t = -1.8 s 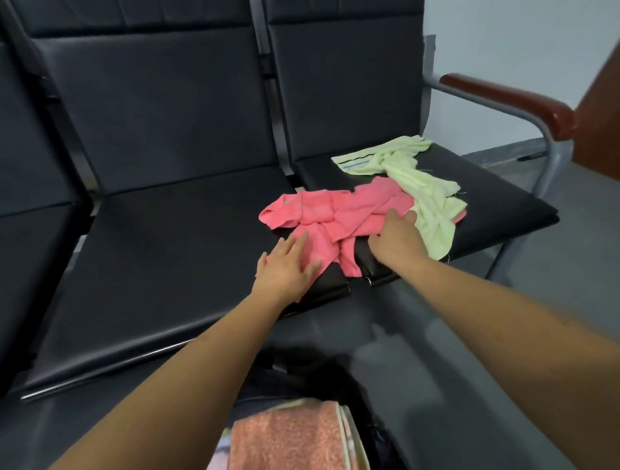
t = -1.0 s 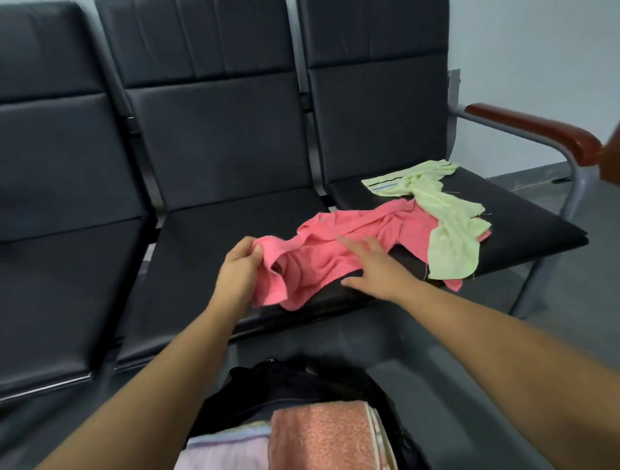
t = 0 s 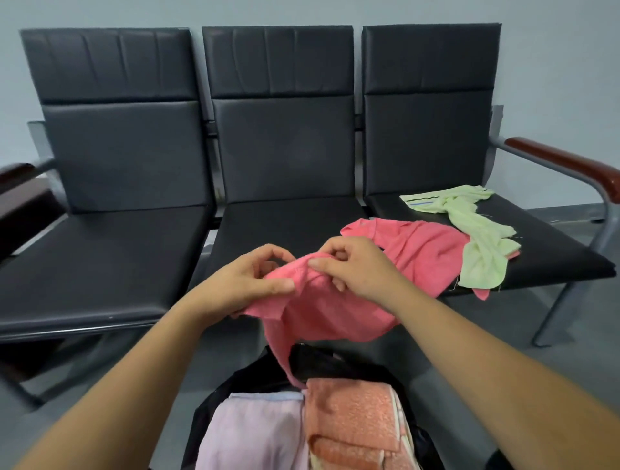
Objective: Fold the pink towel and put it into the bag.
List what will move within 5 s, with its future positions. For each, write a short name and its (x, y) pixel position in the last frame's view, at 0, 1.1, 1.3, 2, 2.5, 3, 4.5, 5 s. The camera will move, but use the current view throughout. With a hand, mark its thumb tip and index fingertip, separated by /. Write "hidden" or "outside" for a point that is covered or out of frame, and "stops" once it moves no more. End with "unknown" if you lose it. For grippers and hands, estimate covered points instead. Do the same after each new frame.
pink towel: (354, 302) (357, 320) (364, 322) (383, 302) (382, 321) (374, 304) (343, 159) (347, 184)
left hand: (301, 282)/(297, 265) (305, 268)/(308, 277) (313, 267)/(312, 291) (292, 301)/(299, 298) (341, 305)/(341, 300) (308, 338)/(295, 334) outside outside
right hand: (311, 262)/(317, 269) (321, 281)/(318, 261) (313, 280)/(309, 278) (371, 253)/(370, 256) (336, 276)/(334, 281) (390, 236)/(388, 240) outside outside

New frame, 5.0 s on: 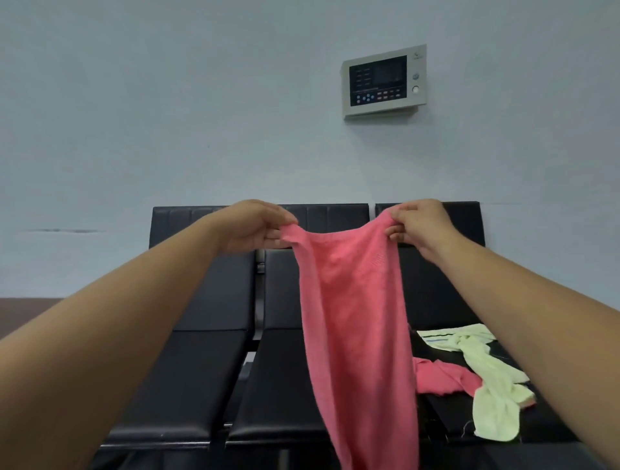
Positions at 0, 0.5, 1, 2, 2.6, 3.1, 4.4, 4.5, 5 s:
pink towel: (358, 339) (319, 351) (358, 343) (336, 371) (347, 393) (342, 396) (345, 410) (350, 412) (342, 388)
left hand: (289, 225)/(298, 226) (328, 227)/(327, 235) (305, 275)/(306, 280) (344, 287)/(339, 288) (338, 310)/(347, 313) (324, 309)/(328, 309) (328, 338)/(335, 335) (329, 337)/(332, 336) (324, 332)/(329, 324)
right hand: (393, 215)/(390, 213) (326, 235)/(331, 242) (373, 240)/(377, 241) (350, 253)/(344, 253) (379, 325)/(376, 328) (349, 357)/(343, 362) (368, 348)/(363, 343) (369, 349)/(366, 347) (371, 345)/(368, 338)

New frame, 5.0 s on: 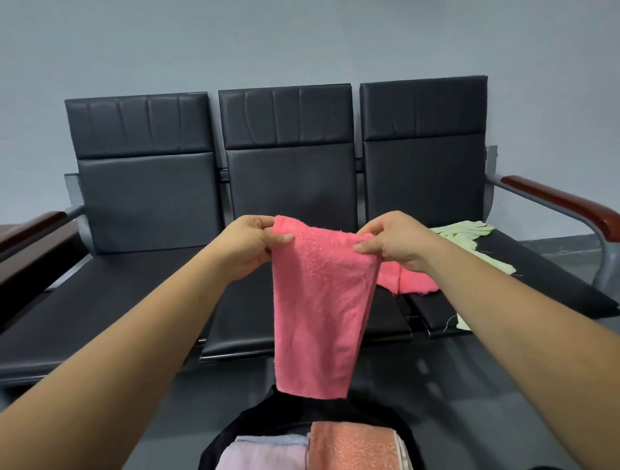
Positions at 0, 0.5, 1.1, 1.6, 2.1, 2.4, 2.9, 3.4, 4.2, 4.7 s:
pink towel: (320, 302) (328, 284) (319, 286) (325, 294) (298, 278) (313, 319) (295, 319) (321, 336) (310, 338) (307, 337)
left hand: (294, 241)/(301, 231) (285, 201)/(290, 212) (283, 205)/(280, 216) (281, 221)/(280, 221) (264, 211)/(268, 192) (283, 269)/(279, 233) (281, 283)/(279, 267) (278, 311)/(282, 299) (277, 310)/(288, 305) (285, 318)/(288, 297)
right hand: (355, 252)/(351, 244) (357, 197)/(360, 197) (356, 211)/(357, 206) (351, 225)/(352, 216) (338, 207)/(337, 211) (335, 240)/(333, 238) (322, 309)/(317, 299) (330, 300)/(319, 297) (334, 301)/(329, 300) (337, 290)/(331, 291)

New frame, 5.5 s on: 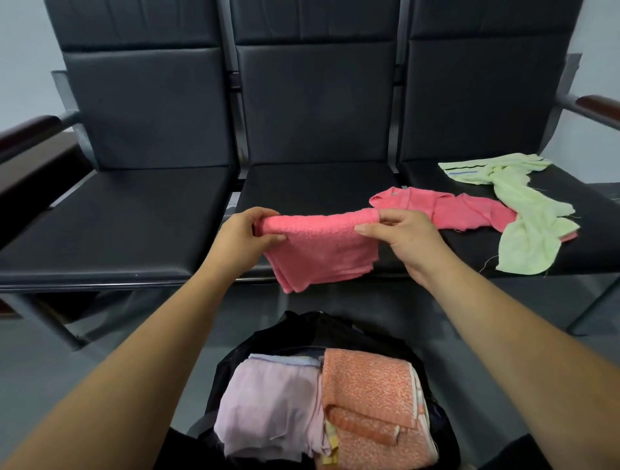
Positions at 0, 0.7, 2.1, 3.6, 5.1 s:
pink towel: (321, 248) (279, 341) (275, 374) stops
pink towel: (452, 209) (452, 209) (452, 209) (400, 195) (326, 255)
left hand: (282, 237)/(279, 215) (248, 285)/(240, 301) (384, 229)/(388, 233) (360, 92)/(365, 99) (188, 88)/(201, 101)
right hand: (356, 230)/(355, 223) (311, 328)/(312, 300) (488, 237)/(488, 243) (445, 122)/(464, 139) (468, 163)/(463, 163)

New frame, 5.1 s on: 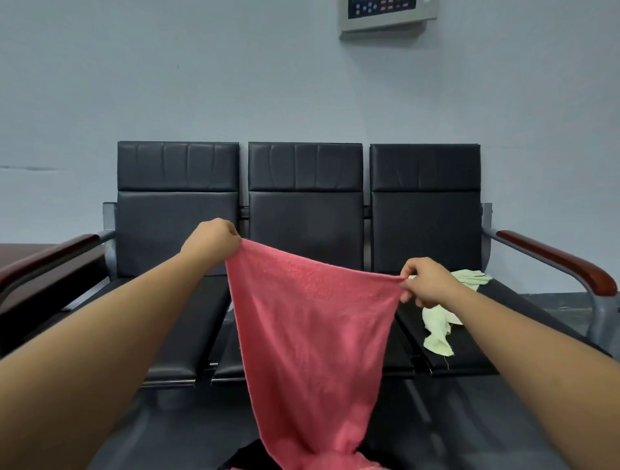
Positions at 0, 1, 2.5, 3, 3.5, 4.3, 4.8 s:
pink towel: (315, 349) (318, 358) (327, 313) (317, 328) (322, 319) (318, 345) (332, 353)
left hand: (231, 236)/(236, 242) (314, 245)/(309, 255) (294, 218)/(291, 214) (302, 215)/(300, 221) (312, 300)/(311, 303) (297, 283)/(309, 287) (317, 354)/(317, 350)
right hand: (407, 283)/(404, 283) (327, 250)/(322, 255) (370, 204)/(372, 208) (338, 231)/(325, 232) (345, 214)/(332, 210) (328, 314)/(319, 317) (334, 296)/(336, 297)

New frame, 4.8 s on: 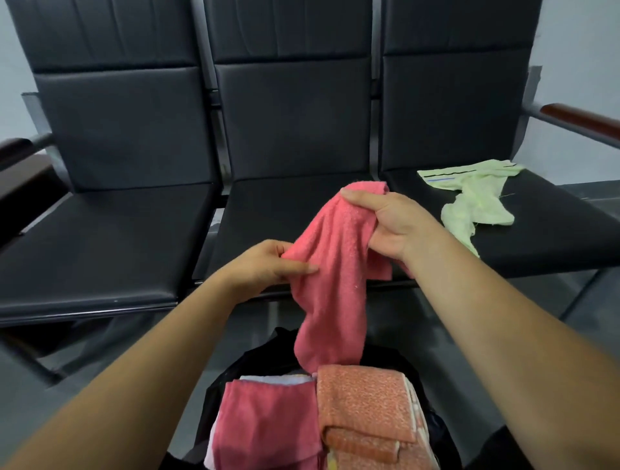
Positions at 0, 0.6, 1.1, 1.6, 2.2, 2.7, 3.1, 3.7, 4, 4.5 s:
pink towel: (336, 271) (319, 274) (325, 278) (327, 289) (333, 280) (335, 277) (330, 282) (331, 260) (324, 294) (339, 265)
left hand: (317, 273)/(317, 267) (314, 226)/(318, 211) (291, 226)/(293, 226) (279, 228)/(288, 235) (282, 216)/(286, 230) (284, 223)/(278, 225) (286, 222)/(275, 209) (276, 209)/(273, 219) (295, 220)/(293, 228) (338, 275)/(341, 263)
right hand: (337, 197)/(340, 198) (344, 213)/(332, 216) (365, 198)/(352, 202) (358, 223)/(350, 225) (372, 210)/(366, 209) (370, 218)/(374, 216) (366, 227)/(364, 217) (349, 231)/(362, 178) (311, 255)/(328, 185) (338, 217)/(367, 182)

